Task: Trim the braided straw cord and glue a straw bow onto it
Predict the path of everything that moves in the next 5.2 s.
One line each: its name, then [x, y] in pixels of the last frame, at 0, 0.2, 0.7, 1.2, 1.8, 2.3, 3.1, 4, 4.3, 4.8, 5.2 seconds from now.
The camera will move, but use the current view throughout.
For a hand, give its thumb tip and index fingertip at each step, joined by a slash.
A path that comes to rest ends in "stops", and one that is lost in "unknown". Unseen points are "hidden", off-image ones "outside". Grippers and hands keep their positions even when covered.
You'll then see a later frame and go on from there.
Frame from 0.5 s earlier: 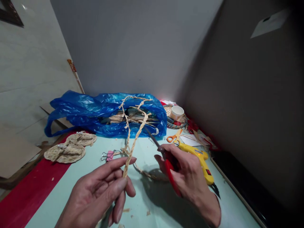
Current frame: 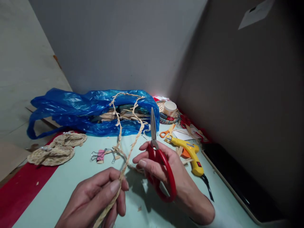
red-handled scissors: [156, 151] [155, 150] [140, 170] [142, 168] [159, 151] [139, 176] [140, 164] [139, 172] [138, 173] [137, 177] [150, 157]
braided straw cord: [117, 153] [117, 154] [118, 154] [117, 153] [120, 153] [129, 156] [112, 155] [114, 154] [114, 155] [114, 156] [128, 164]
right hand: [136, 158]/[142, 149] [135, 159]/[141, 150] [148, 178]/[136, 165] [146, 168]/[138, 162] [144, 155]/[147, 151] outside/[127, 176] [138, 180]/[136, 161] [148, 183]/[135, 171] [145, 182]/[135, 175] [142, 184]/[140, 187] [130, 165]/[140, 154]

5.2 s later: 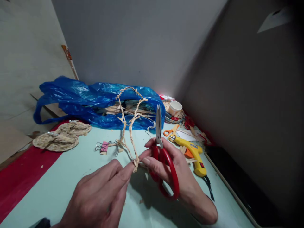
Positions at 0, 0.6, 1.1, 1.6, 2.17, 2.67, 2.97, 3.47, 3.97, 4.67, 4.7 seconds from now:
red-handled scissors: [160, 151] [160, 147] [160, 167] [145, 166] [143, 168] [144, 166] [166, 151] [157, 160] [157, 161] [149, 163] [150, 163]
braided straw cord: [136, 156] [142, 162] [137, 157] [125, 144] [127, 147] [131, 144] [143, 153] [143, 154] [137, 154] [130, 148] [130, 148]
left hand: [123, 178]/[143, 164] [134, 179]/[139, 166] [136, 173]/[136, 176] [119, 163]/[125, 161] [120, 166]/[127, 168] [125, 166]/[129, 169] unknown
right hand: [141, 156]/[148, 148] [142, 160]/[153, 143] [143, 173]/[148, 157] [152, 178]/[141, 160] [152, 173]/[141, 160] [152, 171]/[143, 165] [145, 159]/[153, 146] [134, 178]/[149, 153] [143, 171]/[147, 155] [155, 166]/[147, 154] [155, 166]/[147, 154]

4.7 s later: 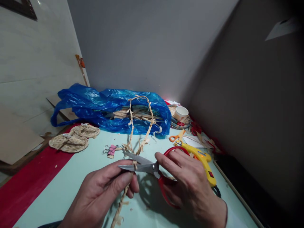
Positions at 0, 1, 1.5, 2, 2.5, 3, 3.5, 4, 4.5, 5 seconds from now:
red-handled scissors: [157, 168] [158, 162] [158, 164] [157, 163] [162, 160] [157, 164] [163, 166] [157, 168] [156, 173] [159, 170]
braided straw cord: [139, 152] [136, 148] [135, 147] [134, 146] [133, 146] [137, 152] [138, 156] [139, 156] [142, 155] [146, 153]
left hand: [135, 171]/[137, 188] [133, 168]/[132, 157] unknown
right hand: [162, 172]/[154, 159] [154, 169]/[156, 160] [166, 172]/[155, 160] [165, 168]/[156, 160] [161, 168]/[158, 160] [153, 170]/[153, 158] [150, 169]/[153, 159] [147, 177]/[150, 163] [160, 179]/[152, 156] [164, 166]/[157, 154]

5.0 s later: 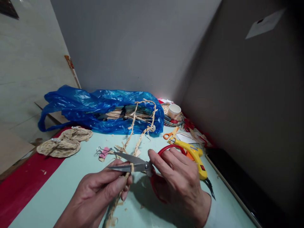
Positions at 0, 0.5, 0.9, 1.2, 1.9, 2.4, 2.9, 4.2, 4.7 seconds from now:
red-handled scissors: [151, 168] [162, 157] [165, 158] [154, 158] [147, 165] [147, 166] [147, 166] [150, 167] [171, 148]
braided straw cord: [136, 153] [136, 156] [141, 164] [137, 163] [126, 150] [129, 151] [128, 151] [134, 156] [145, 165]
left hand: [138, 178]/[135, 173] [132, 171]/[129, 160] [134, 172]/[133, 175] [138, 168]/[135, 179] [124, 162]/[123, 158] [130, 166]/[132, 171] [127, 162]/[130, 176] [128, 168]/[130, 176] [141, 177]/[138, 185]
right hand: [156, 163]/[149, 153] [154, 156]/[153, 154] [155, 156]/[152, 150] [155, 163]/[151, 152] [150, 177]/[145, 165] [152, 175]/[143, 159] [152, 173]/[144, 160] [152, 171]/[148, 170] [155, 148]/[161, 145]

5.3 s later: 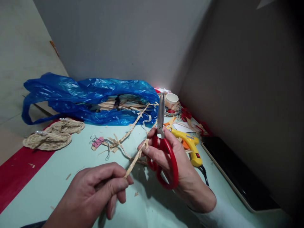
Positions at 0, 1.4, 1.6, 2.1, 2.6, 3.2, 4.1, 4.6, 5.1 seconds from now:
red-handled scissors: [161, 139] [142, 154] [141, 156] [141, 155] [141, 156] [157, 152] [159, 137] [143, 151] [144, 150]
braided straw cord: [139, 154] [122, 135] [121, 136] [120, 136] [121, 136] [127, 142] [135, 152] [119, 143] [120, 144]
left hand: [132, 175]/[130, 187] [112, 153]/[112, 158] [113, 151]/[112, 170] [114, 151]/[114, 162] [115, 154]/[114, 168] [117, 156]/[120, 152] [131, 170]/[137, 172] [122, 163]/[121, 176] [122, 164]/[124, 165]
right hand: [141, 147]/[150, 136] [145, 162]/[139, 157] [148, 161]/[137, 153] [150, 158]/[139, 155] [148, 161]/[139, 156] [146, 147]/[146, 145] [142, 143]/[150, 136] [148, 160]/[140, 145] [149, 156]/[142, 139]

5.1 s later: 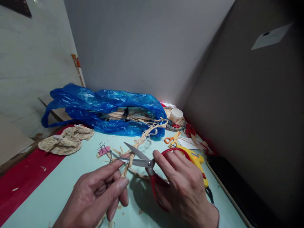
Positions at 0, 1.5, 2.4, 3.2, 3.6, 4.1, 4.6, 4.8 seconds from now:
red-handled scissors: [152, 165] [153, 167] [152, 167] [180, 147] [172, 152] [172, 151] [170, 147] [174, 146]
braided straw cord: [132, 156] [131, 160] [131, 158] [147, 160] [154, 173] [151, 169] [147, 165] [149, 162]
left hand: [134, 177]/[133, 178] [133, 180]/[132, 165] [133, 174]/[130, 174] [137, 181]/[139, 171] [156, 201]/[156, 213] [153, 177]/[149, 182] [142, 167]/[140, 176] [145, 168]/[142, 169]
right hand: [156, 170]/[151, 153] [157, 173]/[151, 154] [159, 169]/[151, 159] [163, 146]/[167, 143] [154, 156]/[162, 149] [154, 156]/[163, 148] [152, 157]/[161, 146] [156, 152]/[164, 144]

